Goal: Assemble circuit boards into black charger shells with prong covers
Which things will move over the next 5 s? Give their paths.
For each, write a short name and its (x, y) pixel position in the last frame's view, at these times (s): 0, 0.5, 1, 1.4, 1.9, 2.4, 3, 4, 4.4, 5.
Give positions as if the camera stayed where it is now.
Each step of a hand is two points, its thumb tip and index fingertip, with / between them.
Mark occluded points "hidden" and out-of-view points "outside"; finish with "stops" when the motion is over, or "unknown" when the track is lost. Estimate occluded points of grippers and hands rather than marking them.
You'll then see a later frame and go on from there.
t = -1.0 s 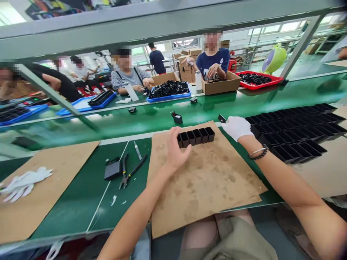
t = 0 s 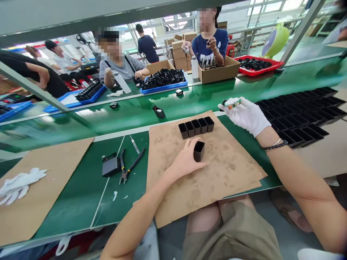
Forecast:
circuit board with black prong cover: (231, 105) (207, 133) (206, 144) (206, 143) (205, 144) stops
left hand: (206, 163)/(202, 140) (212, 157)/(202, 140) (194, 153)/(200, 132) (198, 153)/(201, 131) (197, 153)/(201, 138) (196, 153)/(201, 138) (197, 152)/(201, 138) (202, 152)/(202, 139) stops
right hand: (234, 98)/(229, 104) (207, 146)/(207, 134) (205, 157)/(202, 156) (206, 156)/(200, 156) (207, 157)/(200, 158) (206, 157)/(199, 155) (205, 155)/(200, 156) (208, 157)/(209, 161) (203, 156)/(204, 155) (202, 154)/(201, 154)

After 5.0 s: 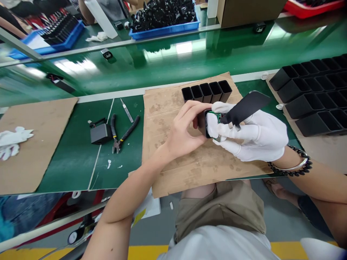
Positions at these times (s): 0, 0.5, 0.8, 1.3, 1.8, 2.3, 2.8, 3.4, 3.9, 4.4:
circuit board with black prong cover: (219, 122) (209, 112) (210, 124) (208, 118) (222, 101) (203, 121) (208, 120) (204, 122) (199, 124) (199, 126)
black charger shell: (203, 123) (203, 123) (207, 134) (204, 125) (215, 109) (201, 125) (206, 124) (202, 126) (198, 128) (198, 129)
left hand: (212, 129)/(214, 112) (217, 136)/(208, 114) (215, 156)/(215, 121) (215, 133)/(202, 125) (186, 106)/(185, 108) (186, 100)/(186, 99) (203, 124)/(203, 118) (200, 126)/(201, 114) (180, 98)/(180, 97) (199, 134)/(199, 123)
right hand: (213, 133)/(212, 133) (211, 135)/(204, 130) (224, 120)/(216, 108) (210, 121)/(211, 121) (212, 117)/(211, 105) (203, 129)/(197, 122) (203, 129)/(201, 113) (204, 128)/(197, 125) (202, 131)/(194, 125) (201, 134)/(194, 128)

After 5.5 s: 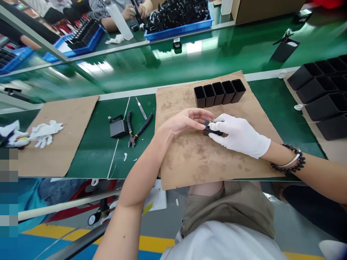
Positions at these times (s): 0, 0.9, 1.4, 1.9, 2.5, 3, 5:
circuit board with black prong cover: (211, 126) (210, 125) (209, 126) (211, 122) (210, 124) (217, 117) hidden
black charger shell: (210, 129) (208, 128) (208, 128) (210, 125) (208, 128) (217, 118) hidden
left hand: (205, 130)/(212, 116) (208, 128)/(211, 119) (209, 129)/(212, 122) (204, 116)/(207, 103) (207, 128)/(210, 119) (207, 114)/(211, 119) (219, 128)/(208, 128)
right hand: (213, 131)/(210, 131) (211, 131)/(206, 127) (212, 131)/(206, 126) (214, 131)/(206, 125) (212, 132)/(205, 124) (221, 108)/(215, 111) unknown

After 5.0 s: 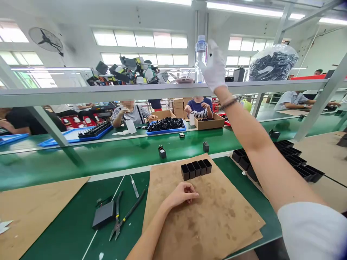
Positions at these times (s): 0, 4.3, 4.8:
left hand: (200, 194)/(193, 197) (150, 218)/(139, 206) (164, 250)/(158, 233)

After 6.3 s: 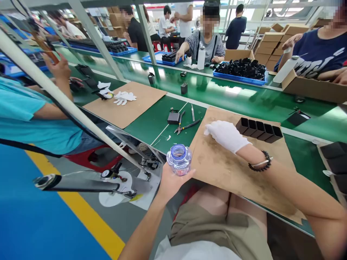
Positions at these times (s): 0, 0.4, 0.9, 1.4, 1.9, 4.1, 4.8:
clear plastic water bottle: (179, 160) (192, 164) (206, 165) (216, 169) (223, 171) hidden hidden
white bottle cap: (197, 125) (197, 125) (238, 157) (265, 166) (268, 168) hidden hidden
circuit board with black prong cover: (224, 130) (217, 134) (217, 134) (217, 134) (217, 134) (217, 134) (285, 103)
left hand: (195, 168)/(189, 162) (206, 174)/(200, 168) (211, 174)/(206, 162) (215, 177)/(212, 163) (221, 185)/(223, 168) unknown
right hand: (213, 132)/(209, 134) (233, 160)/(226, 148) (231, 161)/(230, 153) (250, 169)/(248, 159) (251, 169)/(251, 170) (237, 136)/(231, 131) (296, 104)/(285, 97)

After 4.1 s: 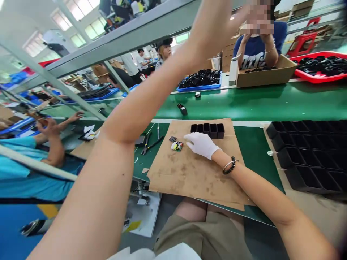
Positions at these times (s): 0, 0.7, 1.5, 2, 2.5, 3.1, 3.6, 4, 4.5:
black charger shell: (194, 129) (194, 129) (199, 103) (187, 106) (186, 107) (187, 107) (187, 106) (195, 112) (195, 128)
circuit board with black prong cover: (176, 144) (201, 107) (214, 89) (204, 99) (201, 100) (204, 102) (200, 102) (198, 102) (204, 126)
right hand: (187, 142)/(185, 138) (199, 108)/(195, 104) (202, 114)/(210, 86) (197, 122)/(177, 92) (191, 121)/(177, 99) (193, 122)/(179, 109) unknown

